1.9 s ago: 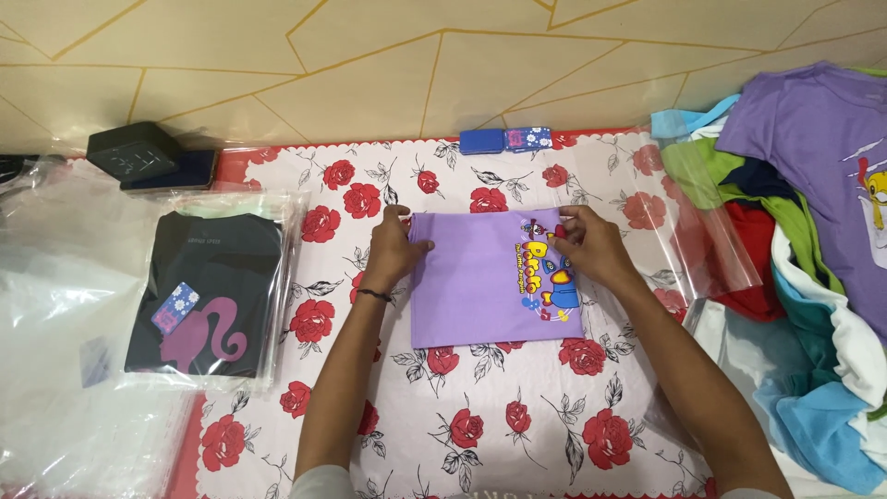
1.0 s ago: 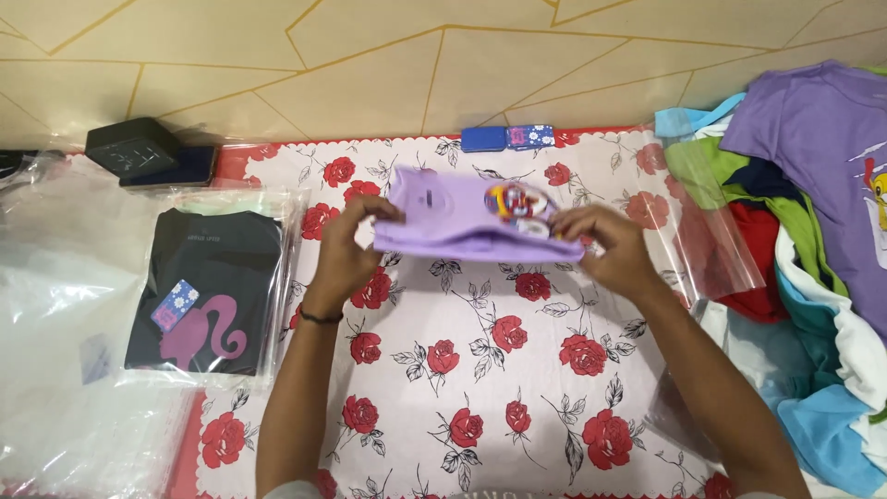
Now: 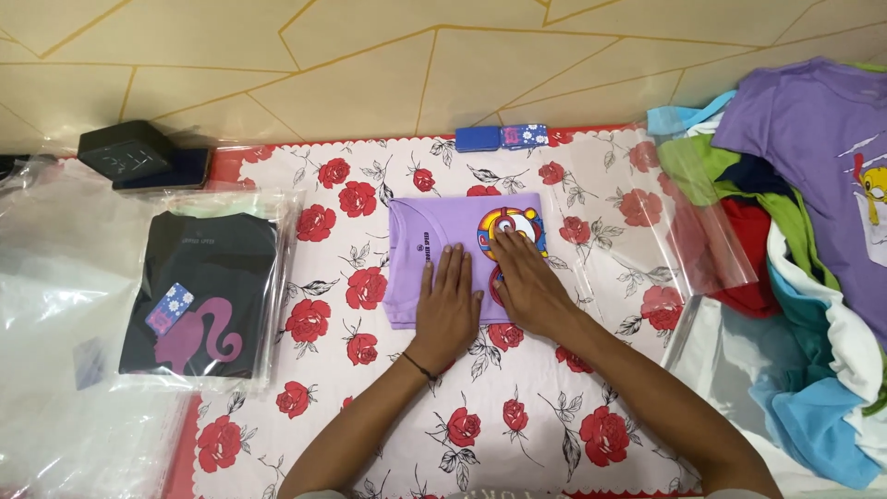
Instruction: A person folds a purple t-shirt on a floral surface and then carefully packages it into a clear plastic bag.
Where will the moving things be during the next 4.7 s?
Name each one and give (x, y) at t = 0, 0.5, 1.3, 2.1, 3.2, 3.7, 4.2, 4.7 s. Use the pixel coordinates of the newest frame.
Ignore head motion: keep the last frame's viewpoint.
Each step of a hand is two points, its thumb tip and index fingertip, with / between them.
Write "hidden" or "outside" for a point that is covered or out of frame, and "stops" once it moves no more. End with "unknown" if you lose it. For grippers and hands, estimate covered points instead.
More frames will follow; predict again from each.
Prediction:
purple t-shirt with cartoon penguins: (468, 259) (468, 259) (468, 259) (468, 259) (469, 263) (463, 268) (478, 278) (481, 278)
left hand: (479, 292)/(468, 256) (481, 307)/(455, 264) (494, 232)/(484, 198) (417, 235)/(389, 204) (475, 299)/(453, 254) (449, 289)/(453, 248) (432, 249)/(412, 212) (470, 280)/(467, 239)
right hand: (496, 278)/(489, 244) (499, 290)/(510, 238) (505, 252)/(500, 217) (505, 259)/(516, 217) (492, 235)/(474, 218) (518, 255)/(509, 231) (544, 310)/(543, 293) (498, 293)/(496, 249)

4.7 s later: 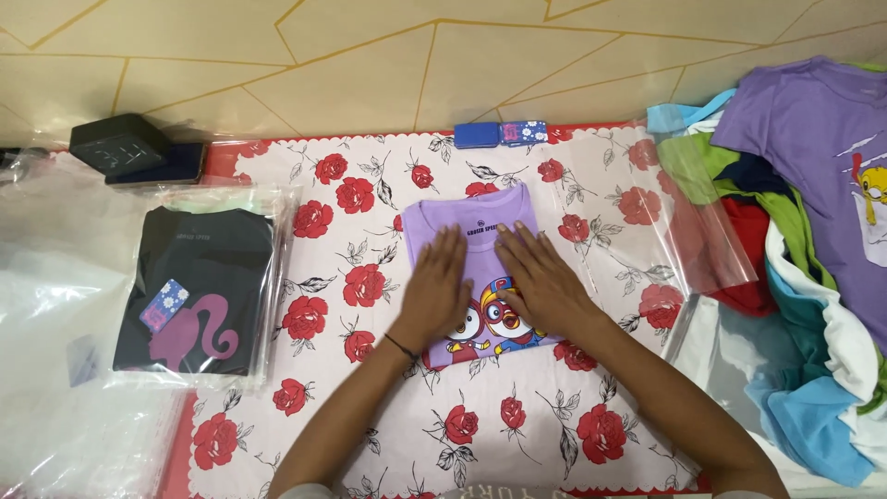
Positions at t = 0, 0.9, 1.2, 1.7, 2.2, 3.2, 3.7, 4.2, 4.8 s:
purple t-shirt with cartoon penguins: (480, 276) (490, 280) (490, 279) (490, 277) (497, 276) (514, 264) (538, 248) (559, 235) (562, 234)
clear plastic bag: (657, 220) (657, 220) (657, 220) (657, 220) (657, 220) (657, 220) (657, 220) (657, 220) (757, 200)
left hand: (469, 278)/(466, 237) (488, 298)/(481, 253) (486, 300)/(476, 254) (485, 300)/(467, 253) (492, 297)/(476, 251) (511, 282)/(493, 237) (533, 269)/(516, 223) (554, 256)/(538, 211) (559, 254)/(544, 209)
right hand: (497, 291)/(495, 247) (499, 304)/(502, 254) (503, 304)/(506, 254) (507, 300)/(511, 251) (514, 298)/(520, 249) (532, 282)/(538, 234) (554, 269)/(561, 222) (576, 256)/(584, 211) (627, 243)/(630, 217)

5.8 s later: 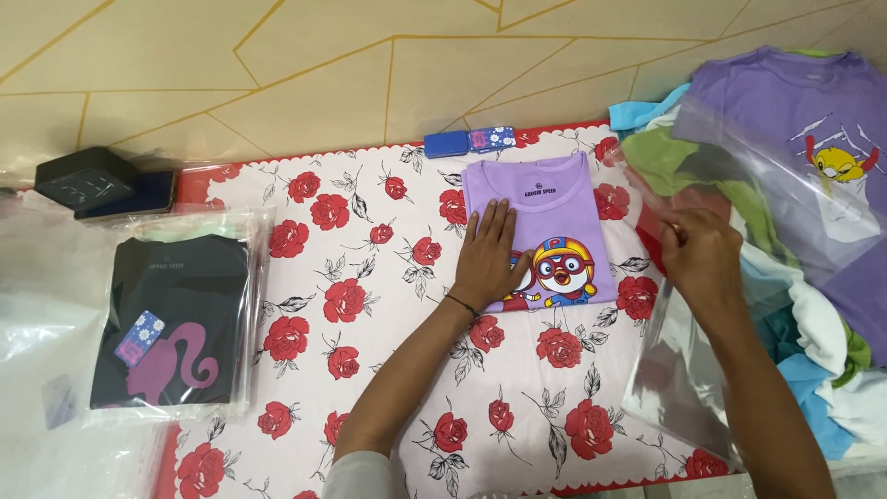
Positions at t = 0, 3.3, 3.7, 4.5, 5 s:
clear plastic bag: (741, 197) hidden hidden (461, 244) (338, 234)
left hand: (532, 251)/(515, 209) (655, 403)/(662, 333) (626, 331)/(637, 325) (283, 173)/(324, 161) (199, 213)/(190, 180)

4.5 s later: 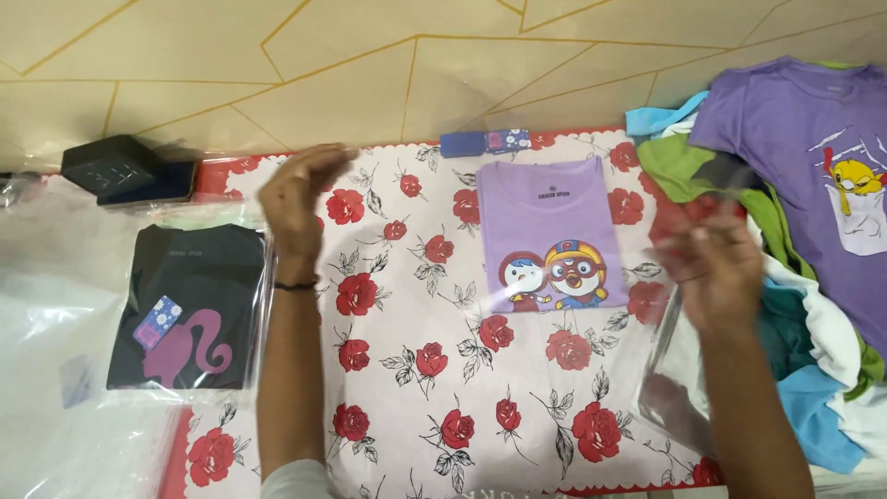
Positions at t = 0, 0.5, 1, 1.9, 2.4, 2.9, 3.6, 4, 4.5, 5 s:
purple t-shirt with cartoon penguins: (549, 236) (549, 236) (548, 237) (568, 290) (568, 291) (569, 294) (562, 309) (540, 312) (528, 305) (527, 308)
clear plastic bag: (513, 236) (368, 230) (347, 264) (330, 260) stops
left hand: (307, 168)/(345, 158) (219, 205)/(212, 173) (322, 229)/(319, 192) (424, 237)/(417, 215) (456, 276)/(449, 272) (441, 270)/(443, 272) (437, 267)/(444, 268) stops
right hand: (696, 235)/(707, 227) (522, 283)/(518, 272) (562, 274)/(568, 248) (578, 352)/(571, 316) (548, 246)/(546, 213) (538, 246)/(538, 225) (526, 274)/(516, 264) (490, 285)/(478, 274) (483, 269)/(474, 259) (457, 285)/(456, 279)

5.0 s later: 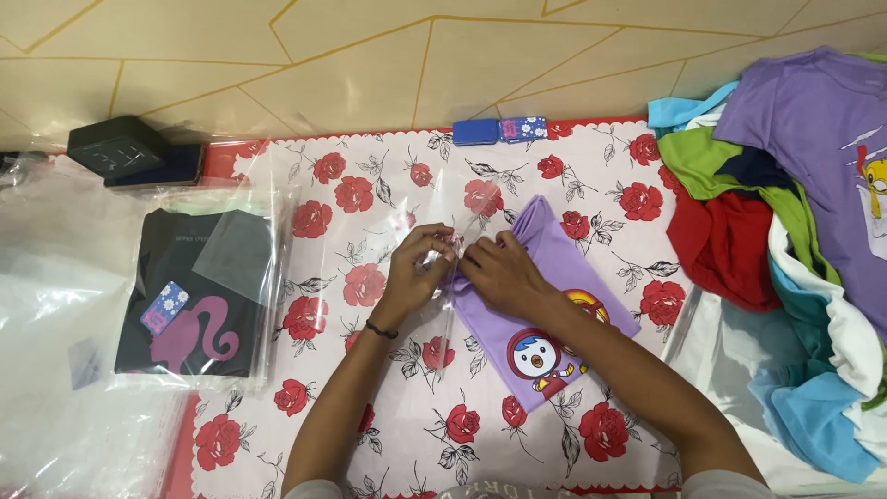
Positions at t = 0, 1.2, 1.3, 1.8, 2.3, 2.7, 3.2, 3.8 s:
purple t-shirt with cartoon penguins: (538, 302) (516, 319) (516, 321) (511, 311) (511, 305) (498, 307) (486, 287) (466, 281)
left hand: (452, 253)/(451, 254) (449, 252)/(449, 254) (449, 252)/(449, 254) (460, 256)/(458, 257) (401, 277)/(399, 249) (406, 290)/(392, 253) (422, 305)/(391, 252) (364, 278)/(353, 247)
right hand: (467, 277)/(466, 270) (514, 252)/(512, 242) (511, 252)/(507, 245) (479, 232)/(479, 218) (467, 288)/(475, 241) (448, 328)/(423, 285) (431, 299)/(415, 253) (408, 272)/(410, 226)

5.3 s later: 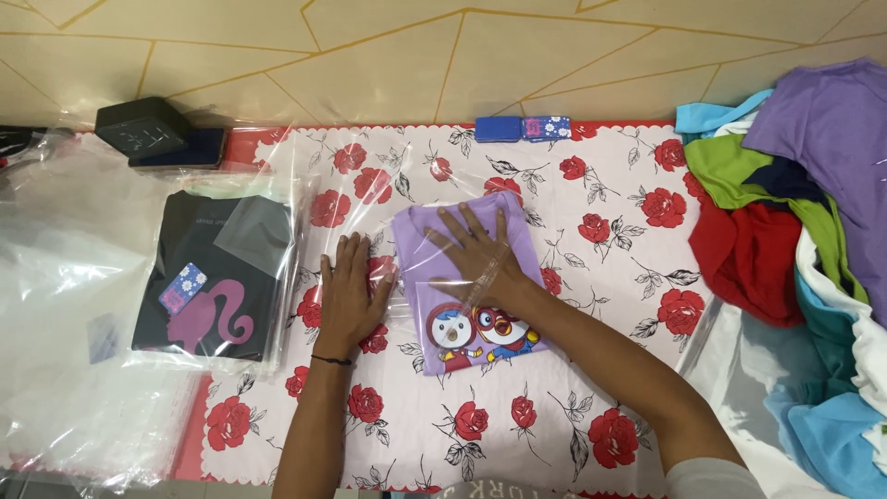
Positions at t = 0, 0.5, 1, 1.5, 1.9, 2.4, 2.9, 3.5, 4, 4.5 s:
purple t-shirt with cartoon penguins: (471, 283) (476, 276) (466, 243) (468, 244) (461, 245) (509, 269) (469, 250) (481, 248) (485, 248) (474, 248)
clear plastic bag: (367, 243) (365, 242) (365, 238) (373, 239) (372, 236) (385, 251) (372, 245) (395, 240) stops
left hand: (391, 274)/(369, 240) (386, 271)/(368, 240) (382, 270)/(365, 240) (393, 283)/(373, 240) (399, 290)/(374, 240) (431, 311)/(405, 252) (423, 316)/(391, 252) (439, 325)/(406, 244) (433, 327)/(447, 311) (433, 327)/(451, 307)
right hand: (431, 281)/(425, 229) (440, 330)/(415, 286) (413, 279)/(403, 236) (421, 278)/(402, 248) (409, 273)/(397, 229) (451, 296)/(446, 245) (414, 278)/(406, 230) (473, 225)/(483, 173) (464, 275)/(451, 233) (447, 275)/(431, 231)

